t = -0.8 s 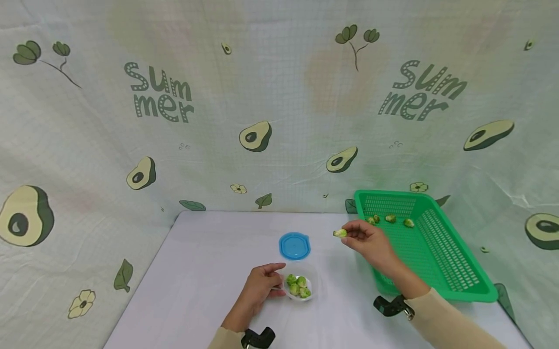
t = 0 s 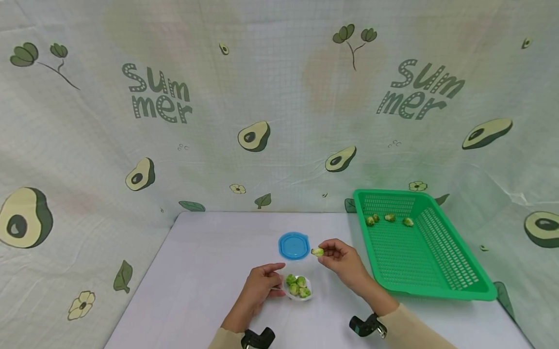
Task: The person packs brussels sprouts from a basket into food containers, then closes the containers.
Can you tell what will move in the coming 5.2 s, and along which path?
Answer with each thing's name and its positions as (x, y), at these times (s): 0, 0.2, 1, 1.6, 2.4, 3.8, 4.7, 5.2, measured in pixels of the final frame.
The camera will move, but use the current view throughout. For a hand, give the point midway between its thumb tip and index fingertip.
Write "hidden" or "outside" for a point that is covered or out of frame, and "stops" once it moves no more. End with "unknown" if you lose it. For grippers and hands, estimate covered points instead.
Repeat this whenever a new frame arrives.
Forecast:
brussels sprout: (318, 252) (314, 256) (305, 265) (302, 267) (302, 268) (301, 272) stops
right hand: (322, 258) (318, 262) (307, 269) (304, 272) (304, 272) (305, 268) (314, 258) (335, 240)

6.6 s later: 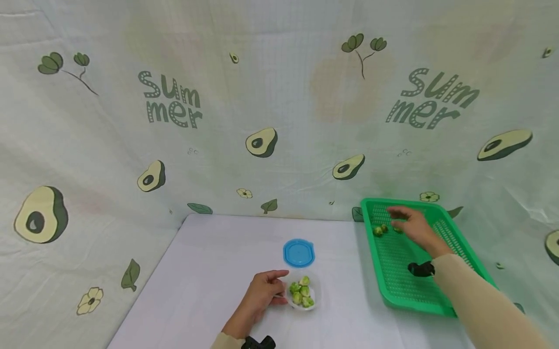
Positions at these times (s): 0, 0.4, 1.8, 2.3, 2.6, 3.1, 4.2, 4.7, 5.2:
brussels sprout: (378, 231) (378, 231) (387, 240) (390, 245) (390, 244) (390, 246) (388, 234) (391, 230) (387, 230)
right hand: (394, 218) (386, 225) (391, 240) (394, 246) (393, 247) (394, 248) (391, 236) (396, 231) (393, 232)

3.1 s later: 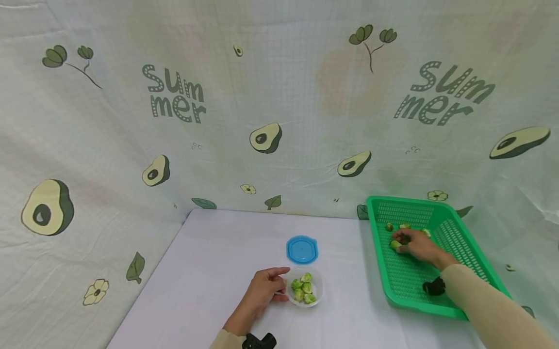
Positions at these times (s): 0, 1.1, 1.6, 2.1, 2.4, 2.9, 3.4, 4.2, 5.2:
brussels sprout: (396, 245) (393, 232) (397, 228) (393, 228) (389, 227) (380, 231) (365, 241) (330, 264) (315, 276)
right hand: (400, 247) (397, 235) (402, 230) (398, 231) (394, 230) (385, 233) (368, 243) (331, 269) (314, 280)

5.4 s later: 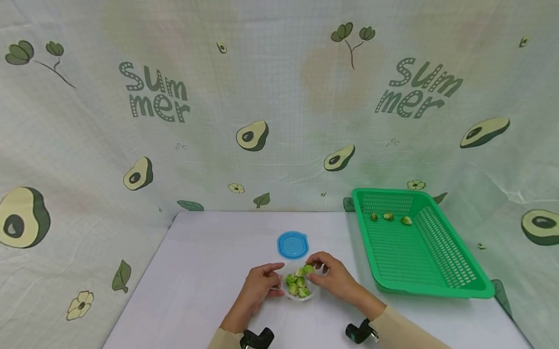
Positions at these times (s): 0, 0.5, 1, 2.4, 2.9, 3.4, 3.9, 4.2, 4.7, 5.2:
brussels sprout: (307, 269) (308, 272) (306, 274) (308, 282) stops
right hand: (308, 274) (308, 277) (308, 279) (316, 262) (327, 250) (355, 227) (379, 207) (385, 202) (389, 202) (391, 206)

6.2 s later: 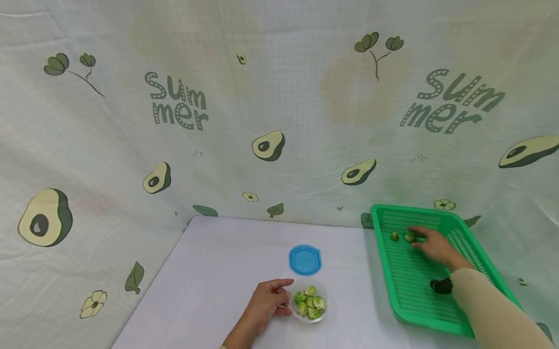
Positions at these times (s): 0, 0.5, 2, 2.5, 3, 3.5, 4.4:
brussels sprout: (410, 238) (400, 249) (390, 250) (394, 245) (396, 240) (399, 234) (388, 234)
right hand: (416, 240) (410, 245) (392, 254) (398, 249) (400, 245) (404, 235) (394, 235)

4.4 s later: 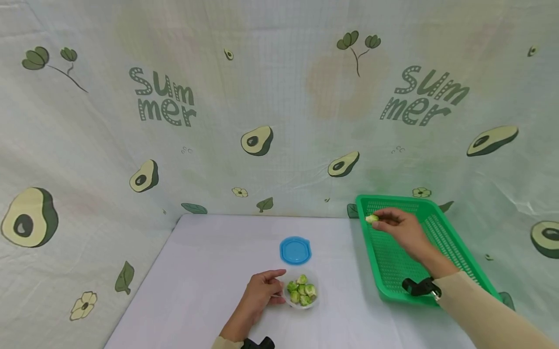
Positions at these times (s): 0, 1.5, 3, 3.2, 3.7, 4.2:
brussels sprout: (372, 219) (308, 285) (302, 289) stops
right hand: (377, 221) (310, 289) (308, 285) (309, 283) (311, 278) (314, 272)

